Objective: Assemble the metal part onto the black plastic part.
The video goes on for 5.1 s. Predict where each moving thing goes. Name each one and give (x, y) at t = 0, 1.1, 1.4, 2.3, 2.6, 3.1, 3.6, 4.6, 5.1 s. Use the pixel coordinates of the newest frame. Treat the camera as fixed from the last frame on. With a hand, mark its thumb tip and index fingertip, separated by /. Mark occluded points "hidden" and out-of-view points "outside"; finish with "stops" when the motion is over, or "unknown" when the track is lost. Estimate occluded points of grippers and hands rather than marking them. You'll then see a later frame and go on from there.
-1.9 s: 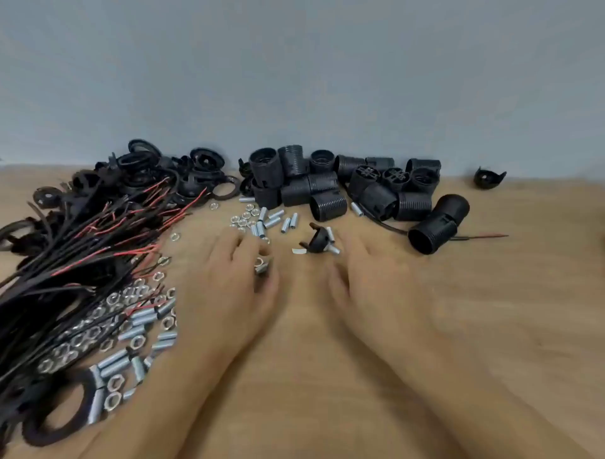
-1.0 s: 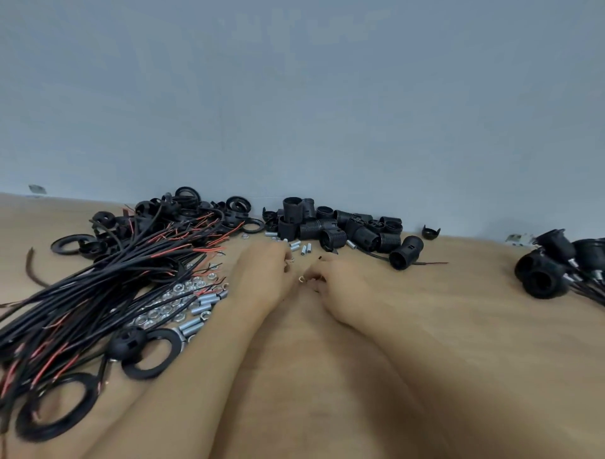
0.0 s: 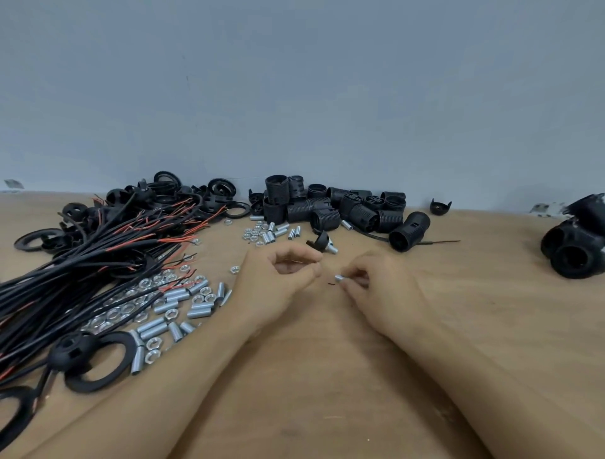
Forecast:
threaded metal tube: (338, 278) (327, 261) (328, 272) (331, 264) (333, 260) (331, 262) (330, 262) (331, 261) (353, 243)
metal hex nut: hidden hidden hidden (327, 263) (329, 260) (331, 262) (331, 262) (332, 261) (354, 243)
left hand: (318, 272)/(320, 260) (315, 258)/(322, 252) (320, 269)/(328, 259) (304, 276)/(318, 257) (289, 277)/(310, 237) (285, 280)/(313, 238) (304, 284)/(325, 250) (243, 248)/(260, 238) (344, 304)/(359, 314)
right hand: (340, 273)/(339, 279) (326, 272)/(321, 259) (333, 259)/(324, 275) (337, 258)/(332, 270) (340, 254)/(338, 272) (336, 257)/(335, 271) (336, 257)/(332, 270) (337, 256)/(334, 269) (361, 238)/(351, 253)

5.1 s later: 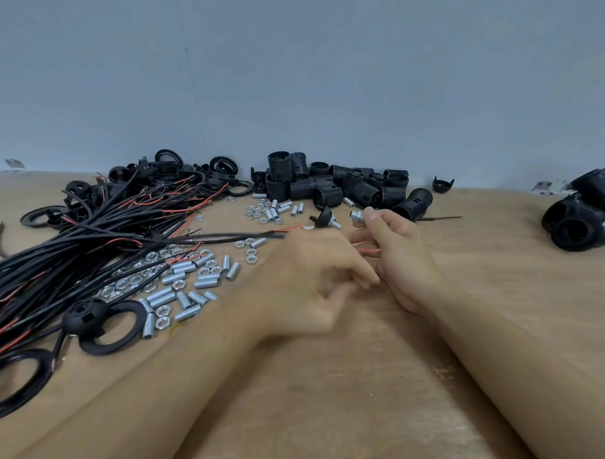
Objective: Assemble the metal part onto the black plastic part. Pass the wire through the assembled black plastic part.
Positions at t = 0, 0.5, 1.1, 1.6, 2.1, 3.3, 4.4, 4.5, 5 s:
threaded metal tube: (356, 216) (363, 204) (342, 235) (342, 237) (328, 230) (321, 222) hidden hidden hidden
metal hex nut: (357, 216) (363, 204) (345, 235) (336, 231) (328, 228) (320, 221) hidden hidden hidden
black cable with red and black leads: (367, 251) (348, 219) (361, 249) (370, 243) (386, 243) (363, 277) (337, 281) (335, 282) (341, 284)
left hand: (348, 270)/(363, 279) (391, 335)/(400, 338) (336, 217)/(340, 254) (346, 245)/(350, 231) (330, 236)/(332, 231) (323, 224)/(321, 222) (264, 219)/(258, 221) (262, 222)/(256, 224) (222, 182)/(217, 177)
right hand: (364, 210)/(354, 225) (365, 203)/(361, 223) (352, 229)/(337, 241) (352, 227)/(353, 226) (368, 224)/(360, 217) (336, 246)/(331, 236) (333, 240)/(347, 241) (330, 244)/(342, 246) (340, 243)/(341, 242)

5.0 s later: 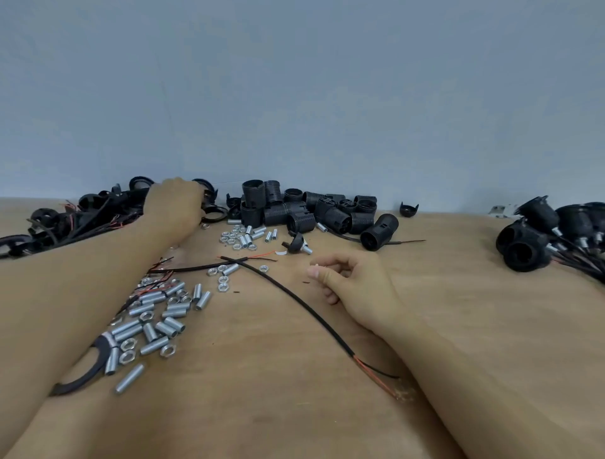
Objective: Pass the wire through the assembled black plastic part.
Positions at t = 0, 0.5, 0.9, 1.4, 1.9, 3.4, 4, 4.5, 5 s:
threaded metal tube: hidden hidden hidden (310, 255) (302, 255) (306, 265) (302, 264) (312, 269) (304, 269)
metal hex nut: hidden hidden hidden (305, 254) (298, 255) (300, 265) (299, 264) (305, 269) (301, 269)
thin black plastic ring: (214, 214) (216, 190) (193, 233) (179, 249) stops
left hand: (196, 209)/(192, 204) (207, 196)/(209, 184) (197, 181)/(178, 188) (285, 256)/(299, 249) (275, 246)/(296, 254) (292, 266)/(296, 248) (292, 265)/(296, 246) (301, 274)/(301, 250) (300, 273)/(299, 250)
right hand: (309, 270)/(310, 269) (313, 266)/(313, 267) (312, 263)/(312, 267) (313, 258)/(309, 249) (305, 262)/(303, 251) (312, 246)/(311, 280) (307, 252)/(308, 275) (313, 244)/(317, 286) (306, 263)/(308, 273)

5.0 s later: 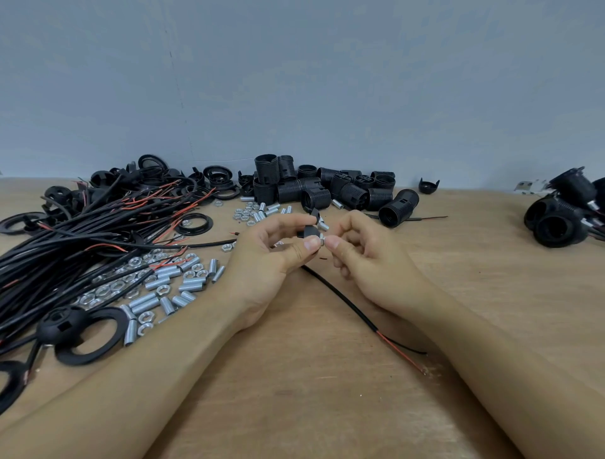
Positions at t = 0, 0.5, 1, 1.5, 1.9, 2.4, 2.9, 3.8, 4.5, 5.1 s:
threaded metal tube: (323, 240) (225, 180) (251, 185) hidden hidden hidden (243, 203) (292, 209) (343, 234) hidden
metal hex nut: (320, 240) (286, 215) (252, 190) hidden hidden hidden hidden hidden (346, 233) hidden
black cable with red and black leads: (331, 287) (322, 280) (365, 206) (360, 205) (361, 214) (358, 231) (359, 216) (327, 206) (326, 243) (480, 334)
black plastic dome cap: (311, 235) (283, 218) (255, 201) (253, 208) (253, 206) (251, 204) (262, 206) (309, 206) (354, 230) (389, 233)
left hand: (320, 244)/(318, 222) (216, 177)/(207, 175) (242, 179)/(262, 195) (242, 192)/(261, 199) (240, 188)/(257, 195) (240, 190)/(256, 195) (260, 194)/(261, 195) (290, 205)/(306, 208) unknown
right hand: (325, 235)/(328, 245) (305, 270)/(317, 263) (366, 203)/(364, 198) (366, 201)/(356, 201) (367, 208)/(356, 211) (352, 228)/(345, 236) (363, 211)/(354, 224) (360, 208)/(342, 214) (357, 200)/(341, 212) (401, 202)/(397, 225)

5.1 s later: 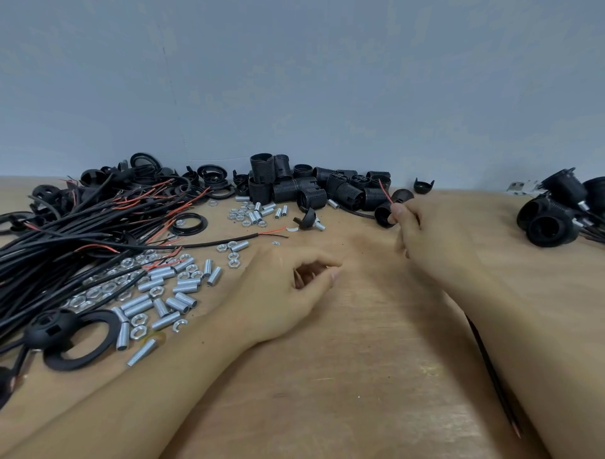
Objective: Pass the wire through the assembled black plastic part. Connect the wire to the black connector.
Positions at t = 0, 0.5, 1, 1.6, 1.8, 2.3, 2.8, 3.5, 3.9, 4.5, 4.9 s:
threaded metal tube: hidden hidden (397, 270) (371, 288) (374, 284) (375, 289) (377, 295) hidden hidden hidden hidden
metal hex nut: hidden hidden (394, 267) (369, 286) (371, 281) (373, 287) (375, 294) hidden hidden hidden hidden
black cable with red and black leads: (475, 333) (458, 315) (444, 326) (420, 327) (424, 328) (432, 330) (431, 337) (341, 248) (339, 263) (315, 254) (345, 251)
black plastic dome cap: (385, 233) (409, 236) (383, 254) (356, 272) (360, 272) (362, 278) (361, 288) (354, 294) (346, 301) (355, 288) (352, 291)
black cylindrical socket connector: (387, 215) (337, 249) (297, 238) (275, 245) (287, 244) (289, 241) (294, 248) (298, 258) (300, 266) (298, 257) (299, 257)
left hand: (335, 271)/(346, 264) (325, 259)/(333, 243) (309, 261)/(310, 215) (311, 224)/(308, 231) (325, 249)/(309, 226) (312, 249)/(312, 232) (315, 258)/(317, 238) (320, 274)/(328, 252) (325, 280)/(328, 265) (321, 265)/(313, 257) (321, 267)/(315, 253)
right hand: (397, 202)/(393, 225) (407, 190)/(389, 208) (358, 211)/(354, 205) (331, 224)/(326, 225) (326, 220)/(322, 228) (315, 244)/(317, 252) (323, 255)/(333, 281) (317, 254)/(322, 274) (311, 262)/(330, 284) (314, 239)/(308, 242) (310, 246)/(310, 252)

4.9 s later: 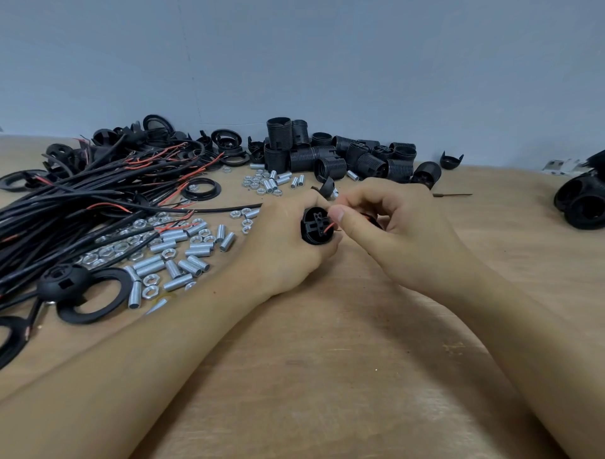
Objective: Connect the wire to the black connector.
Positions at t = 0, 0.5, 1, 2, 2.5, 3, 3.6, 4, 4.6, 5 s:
black cable with red and black leads: (369, 218) (330, 225) (363, 225) (326, 224) (367, 229) (363, 232) (366, 233) (466, 307) (471, 309) (469, 231)
black plastic dome cap: (374, 261) (369, 264) (368, 263) (366, 260) hidden hidden hidden (389, 259) (381, 235) (368, 223)
black cylindrical socket connector: (317, 225) (316, 226) (319, 231) (315, 225) (317, 230) (321, 238) (319, 238) (316, 228) stops
left hand: (339, 237)/(334, 222) (338, 236)/(333, 222) (334, 239)/(335, 227) (334, 233)/(332, 218) (326, 235)/(331, 224) (329, 240)/(336, 230) (329, 245)/(332, 231) (330, 242)/(332, 222) (349, 234)/(349, 201) (347, 226)/(335, 226)
right hand: (331, 211)/(331, 218) (331, 208)/(329, 221) (326, 210)/(333, 222) (331, 209)/(318, 213) (332, 221)/(324, 239) (330, 224)/(332, 241) (330, 224)/(332, 244) (353, 192)/(350, 223) (354, 259)/(371, 232) (353, 239)/(335, 191)

